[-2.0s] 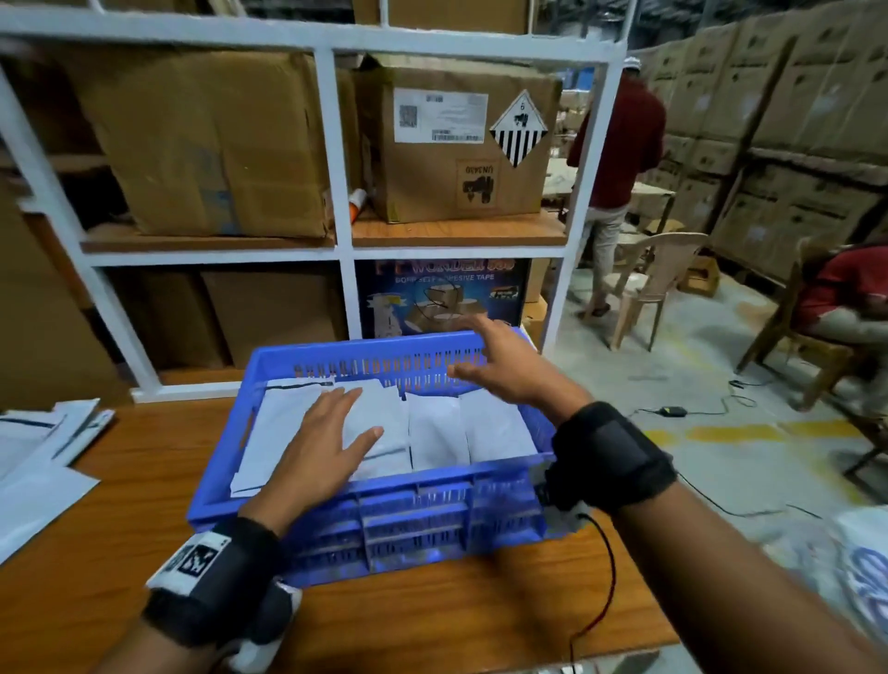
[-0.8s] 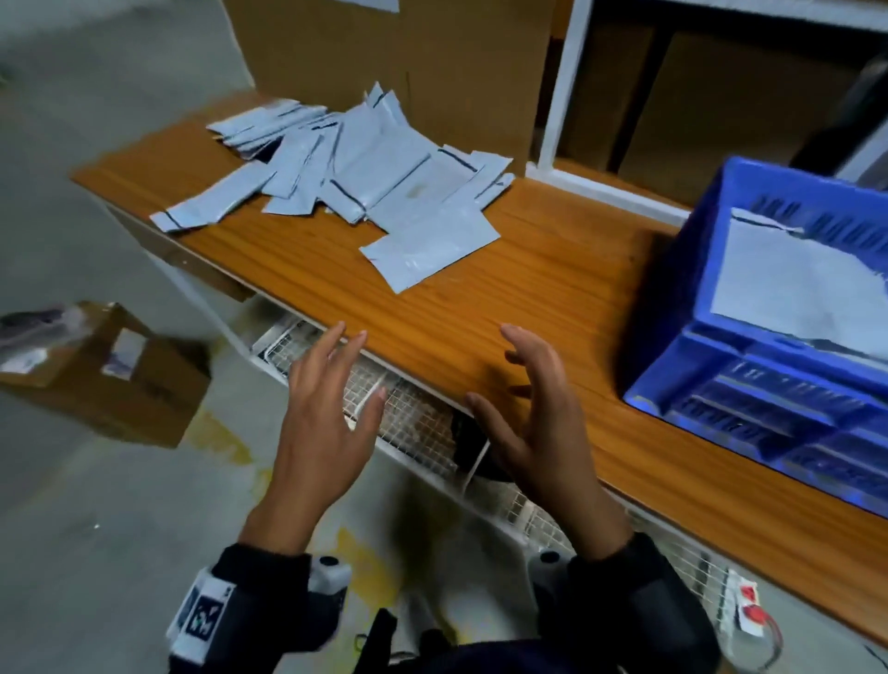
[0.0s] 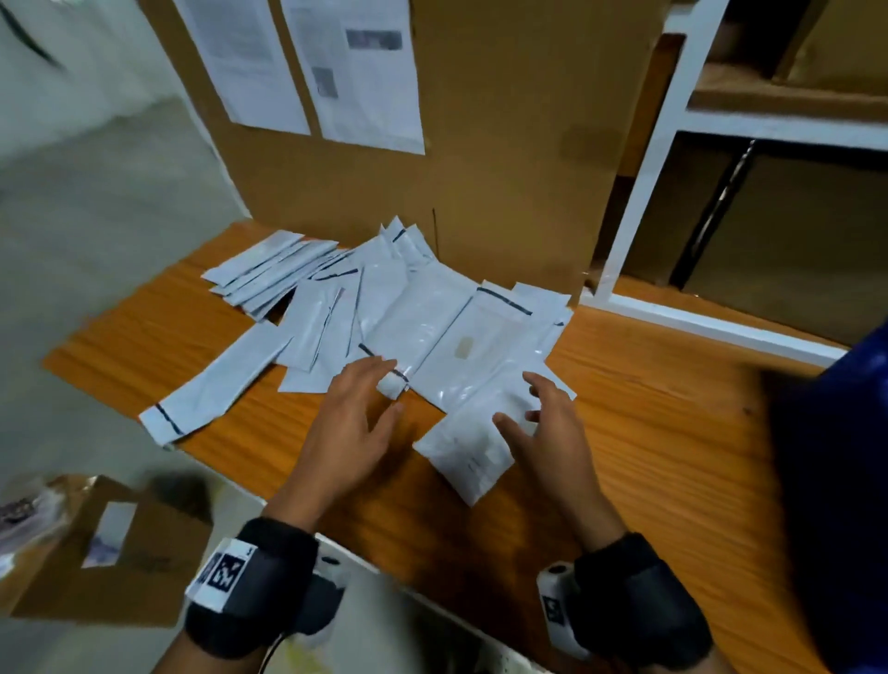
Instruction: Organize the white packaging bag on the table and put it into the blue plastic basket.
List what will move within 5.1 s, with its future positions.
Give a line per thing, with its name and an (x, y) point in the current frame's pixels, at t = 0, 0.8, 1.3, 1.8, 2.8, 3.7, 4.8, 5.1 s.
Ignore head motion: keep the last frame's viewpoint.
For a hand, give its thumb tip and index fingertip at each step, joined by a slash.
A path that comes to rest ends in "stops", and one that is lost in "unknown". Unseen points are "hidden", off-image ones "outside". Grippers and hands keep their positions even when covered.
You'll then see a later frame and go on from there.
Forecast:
glossy white bag with black stripe: (416, 322) (416, 322) (397, 325) (438, 364) outside outside outside outside
plain white packaging bag: (488, 428) (488, 428) (494, 432) (520, 445) hidden outside outside outside
left hand: (401, 401)/(394, 363) (414, 316)/(397, 306) (392, 300)/(385, 290) (435, 327)/(430, 344) outside outside outside outside
right hand: (493, 413)/(525, 368) (499, 412)/(545, 404) (491, 432)/(574, 428) (539, 447)/(591, 423) unknown

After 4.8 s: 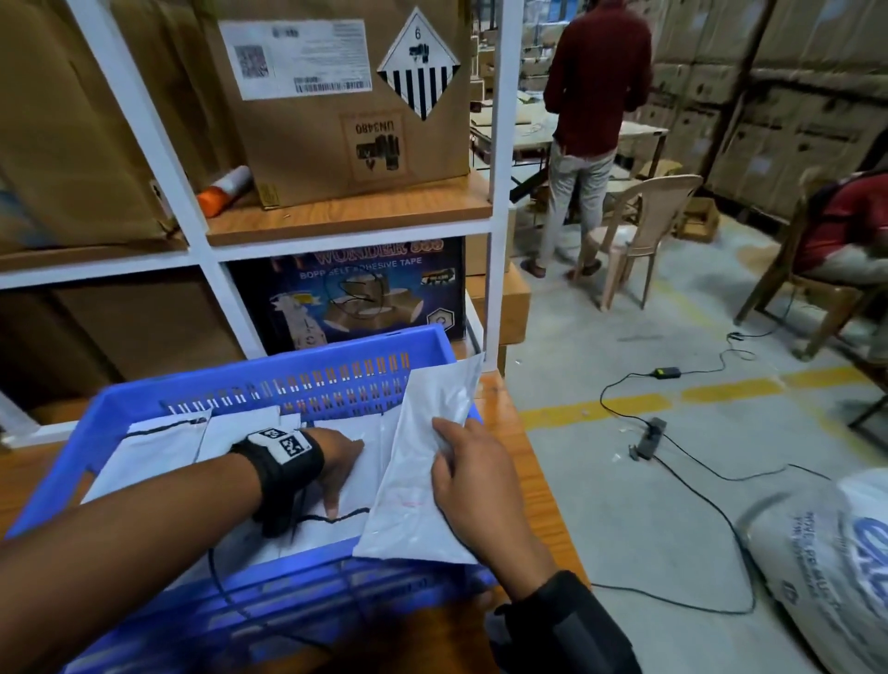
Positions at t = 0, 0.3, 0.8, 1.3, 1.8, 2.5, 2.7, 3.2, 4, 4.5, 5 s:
glossy white bag with black stripe: (350, 486) (345, 488) (326, 480) stops
plain white packaging bag: (423, 466) (425, 465) (398, 431) (404, 457) (408, 463) (397, 455) stops
left hand: (339, 509)/(357, 437) (353, 484)/(351, 434) (208, 517)/(190, 471) (212, 528)/(203, 493) (215, 528)/(206, 492) (214, 525)/(209, 493) (211, 521)/(208, 487) (181, 513)/(176, 426) outside outside outside
right hand: (439, 448)/(432, 410) (442, 453)/(434, 417) (400, 407)/(389, 393) (414, 418)/(414, 404) (384, 489)/(400, 450) (361, 445)/(380, 393) (341, 409)/(363, 371) (239, 466)/(276, 360) outside outside outside

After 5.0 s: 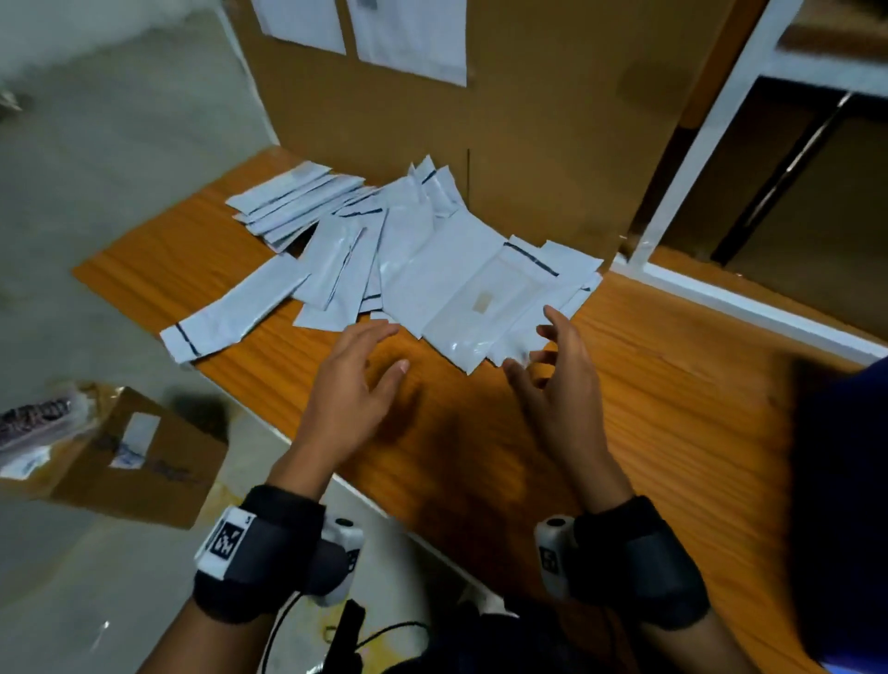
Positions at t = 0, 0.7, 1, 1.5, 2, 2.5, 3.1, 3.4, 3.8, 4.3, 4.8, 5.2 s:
white striped bag with tape patch: (486, 302) (486, 302) (485, 308) (435, 280) (444, 262) (660, 442) outside outside outside outside outside outside
plain white packaging bag: (548, 299) (548, 299) (548, 296) (531, 307) (548, 304) outside outside outside outside outside outside outside
left hand: (404, 360)/(400, 325) (500, 283)/(467, 272) (481, 297)/(474, 284) (430, 258)/(437, 254) (438, 246)/(439, 245) (677, 387)/(641, 403) outside outside outside outside outside outside
right hand: (506, 359)/(547, 305) (523, 318)/(532, 294) (516, 328)/(526, 301) (498, 296)/(563, 296) (541, 289)/(546, 286) outside unknown

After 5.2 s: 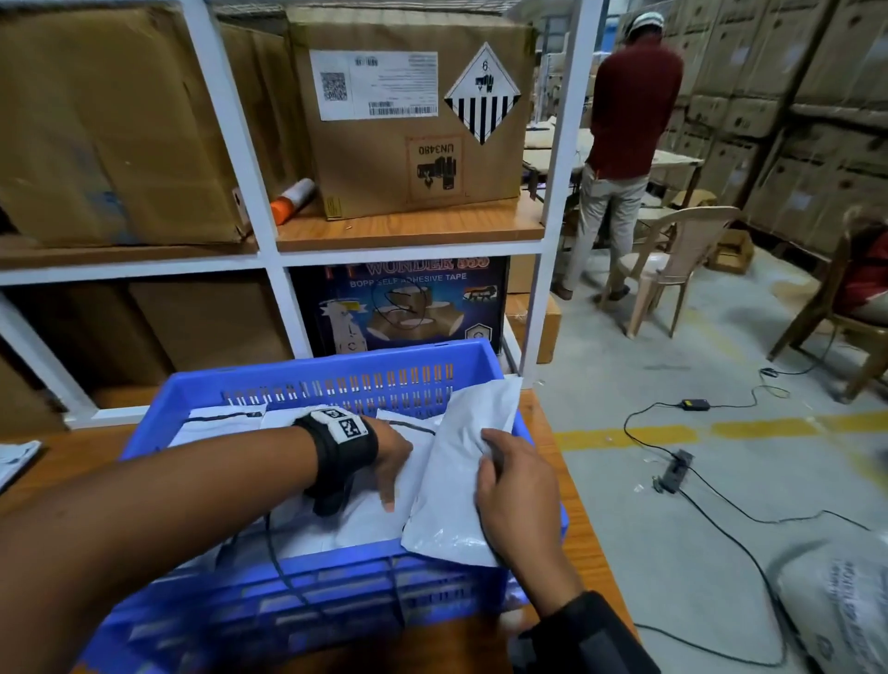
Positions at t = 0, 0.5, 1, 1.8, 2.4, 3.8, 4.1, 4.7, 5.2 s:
plain white packaging bag: (462, 470) (467, 472) (467, 424) (440, 461) stops
left hand: (397, 510)/(399, 462) (386, 486)/(367, 450) (278, 530)/(278, 477) (279, 521)/(280, 495) (274, 529)/(279, 497) outside outside outside outside
right hand: (488, 454)/(483, 428) (489, 462)/(485, 437) (461, 385)/(451, 381) (436, 440)/(423, 416) (441, 433)/(429, 411) outside outside outside outside

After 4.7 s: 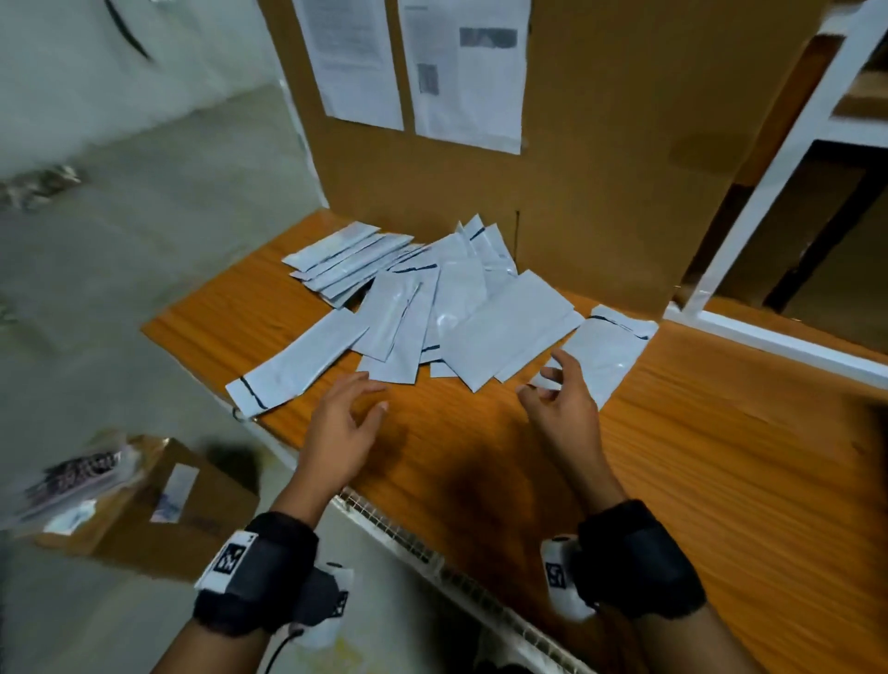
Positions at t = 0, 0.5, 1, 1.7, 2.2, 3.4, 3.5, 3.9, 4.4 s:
small white packaging bag: (387, 313) (382, 309) (380, 291) (630, 355) outside outside outside outside outside
plain white packaging bag: (506, 327) (505, 326) (503, 332) (768, 465) outside outside outside outside outside
left hand: (385, 403)/(389, 386) (376, 308)/(368, 310) (383, 297)/(368, 286) (610, 349)/(607, 324) outside outside outside outside outside
right hand: (520, 380)/(553, 345) (488, 328)/(521, 337) (506, 342)/(513, 336) (789, 514)/outside unknown

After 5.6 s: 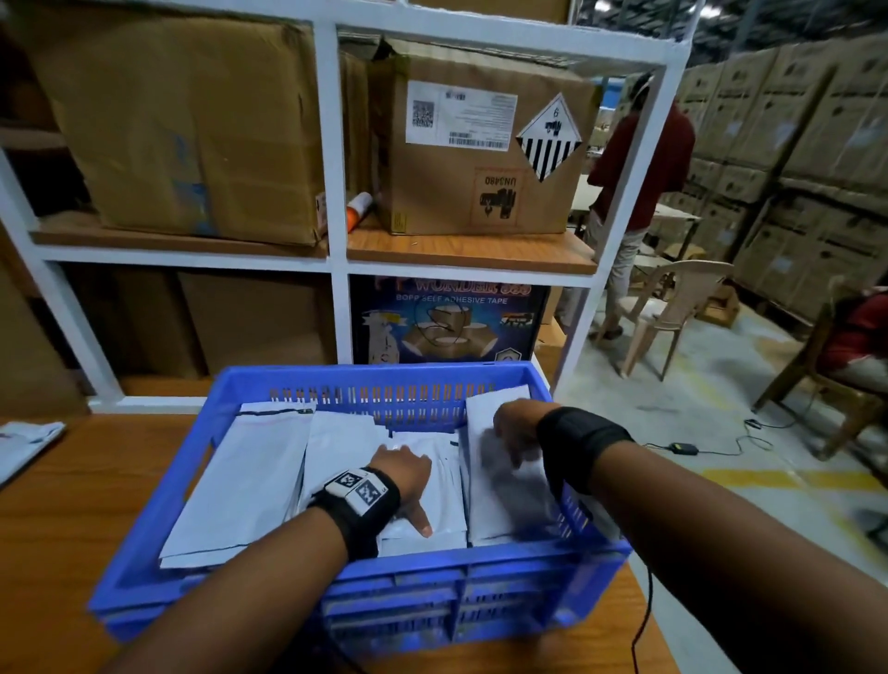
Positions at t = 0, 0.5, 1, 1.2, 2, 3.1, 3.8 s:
plain white packaging bag: (506, 466) (498, 469) (493, 478) (493, 478) hidden hidden hidden
left hand: (430, 528)/(414, 473) (433, 527)/(419, 460) (366, 467)/(366, 404) (234, 508)/(231, 419) outside outside outside
right hand: (511, 458)/(510, 437) (508, 442)/(500, 432) (438, 425)/(419, 396) (309, 476)/(298, 422) outside outside outside

